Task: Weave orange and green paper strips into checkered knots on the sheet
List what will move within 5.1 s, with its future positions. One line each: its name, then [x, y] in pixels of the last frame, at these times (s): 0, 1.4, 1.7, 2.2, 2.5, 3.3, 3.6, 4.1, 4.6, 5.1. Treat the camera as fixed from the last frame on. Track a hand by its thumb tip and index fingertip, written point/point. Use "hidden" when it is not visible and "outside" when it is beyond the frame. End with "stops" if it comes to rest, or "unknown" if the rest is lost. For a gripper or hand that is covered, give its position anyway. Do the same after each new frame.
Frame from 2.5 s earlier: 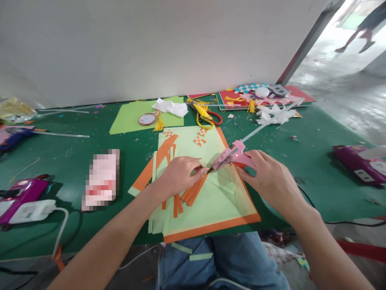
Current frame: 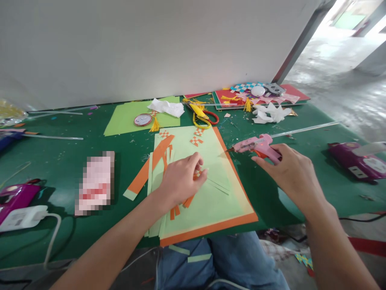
woven orange and green paper strips: [198, 177] [200, 183] [200, 183] [199, 177] [202, 172] [213, 173] [211, 172] [211, 168] [212, 172] [209, 168]
left hand: [206, 170]/[201, 168] [204, 178]/[210, 159] [205, 175]/[209, 161] [201, 169]/[203, 155] [201, 167]/[201, 149] [208, 174]/[208, 155] [208, 173]/[207, 155] [205, 170]/[204, 151] [208, 176]/[209, 155] [203, 165]/[201, 150]
right hand: [255, 157]/[266, 153] [211, 176]/[208, 177] [213, 174]/[209, 179] [220, 192]/[223, 202] [215, 179]/[219, 187] [210, 169]/[221, 181] [217, 166]/[222, 176] [220, 163]/[222, 173] [221, 167]/[222, 173] [250, 155]/[245, 171]

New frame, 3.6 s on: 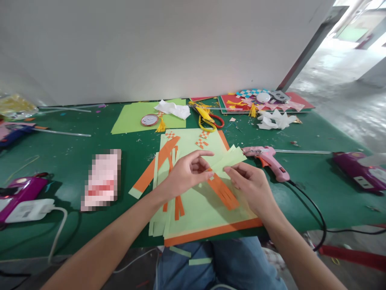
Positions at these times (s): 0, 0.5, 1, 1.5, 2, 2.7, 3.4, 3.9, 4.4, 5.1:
woven orange and green paper strips: [218, 173] [219, 170] [219, 174] [216, 170] [217, 168] [218, 170] [218, 181] [216, 180] [215, 179] [223, 181]
left hand: [216, 174]/[215, 157] [213, 171]/[212, 153] [216, 177]/[216, 157] [211, 166]/[208, 152] [216, 170]/[211, 154] [214, 171]/[211, 159] [216, 180]/[214, 173] [212, 177]/[210, 171] [212, 175]/[209, 169] [218, 188]/[212, 185]
right hand: [224, 168]/[228, 178] [227, 165]/[228, 175] [228, 169]/[229, 176] [259, 159]/[253, 174] [209, 178]/[217, 179] [243, 166]/[244, 179] [224, 171]/[228, 178] [243, 160]/[238, 169] [267, 154]/[266, 172] [220, 181]/[224, 188]

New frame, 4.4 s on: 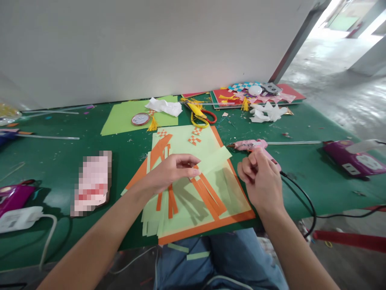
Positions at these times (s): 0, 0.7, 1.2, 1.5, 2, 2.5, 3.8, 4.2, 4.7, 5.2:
woven orange and green paper strips: [206, 176] [214, 178] [214, 177] [215, 175] [225, 166] [206, 160] [183, 163] [189, 166] [187, 170] [187, 173]
left hand: [202, 172]/[199, 166] [208, 185]/[202, 182] [208, 174]/[202, 180] [204, 163]/[201, 180] [202, 160]/[207, 183] [199, 157]/[196, 170] [175, 169]/[174, 183] [180, 176]/[178, 191] [185, 178]/[177, 191] [169, 162]/[173, 163]
right hand: [255, 148]/[255, 165] [210, 177]/[215, 184] [212, 175]/[216, 183] [212, 175]/[215, 182] [222, 167]/[222, 174] [221, 164]/[218, 172] [241, 143]/[234, 145] [186, 173]/[194, 177] [187, 174]/[193, 181] [190, 182]/[208, 177]

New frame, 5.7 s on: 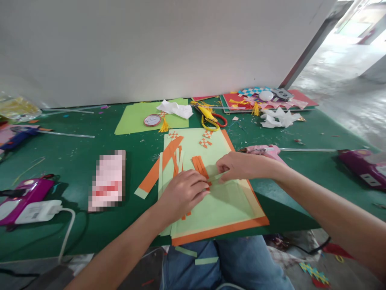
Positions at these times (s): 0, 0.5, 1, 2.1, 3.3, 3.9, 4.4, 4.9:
left hand: [209, 191]/[210, 189] [207, 188]/[209, 186] [211, 185]/[207, 184] [212, 185]/[207, 184] [210, 181]/[202, 186] [207, 180]/[204, 184] [209, 179]/[205, 183] [207, 180]/[203, 185]

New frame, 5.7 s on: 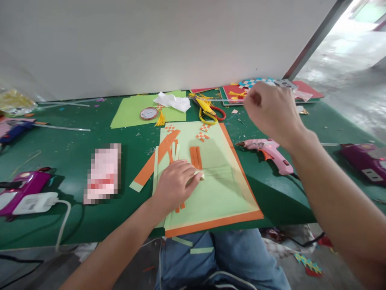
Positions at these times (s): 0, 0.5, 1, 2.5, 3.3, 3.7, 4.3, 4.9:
pink hot glue gun: [269, 147] [269, 147] hidden [231, 157] [254, 150] [279, 144] [282, 144] [284, 145]
right hand: [251, 98]/[247, 107] [236, 114]/[235, 115] unknown

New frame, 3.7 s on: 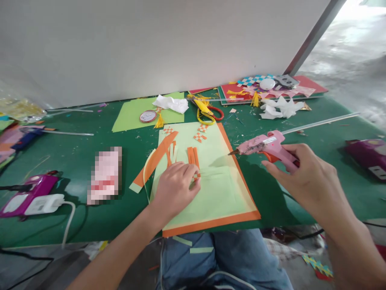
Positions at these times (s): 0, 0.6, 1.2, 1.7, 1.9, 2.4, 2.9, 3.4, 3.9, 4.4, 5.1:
pink hot glue gun: [269, 144] [272, 144] [274, 146] [275, 145] [273, 145] [272, 146] [268, 147] [268, 147] [267, 148] [242, 160] [232, 163]
woven orange and green paper strips: [199, 170] [199, 169] [198, 169] [199, 169] [199, 169] [203, 181] [201, 181] stops
left hand: [194, 177]/[196, 178] [197, 178]/[199, 178] [198, 178]/[199, 178] [193, 182]/[200, 174] [191, 178]/[199, 175] [188, 182]/[199, 180] [197, 186]/[205, 185] [208, 232]/[207, 189] [198, 202]/[200, 195] [200, 177]/[196, 180] [197, 170]/[190, 177]
right hand: [265, 163]/[281, 152] [268, 163]/[284, 154] [268, 163]/[285, 156] [269, 162]/[286, 154] [267, 163]/[284, 155] [267, 163]/[283, 155] [265, 162]/[279, 155] [265, 162]/[277, 155] [263, 163]/[276, 154] [246, 176]/[254, 163] [238, 179]/[244, 166]

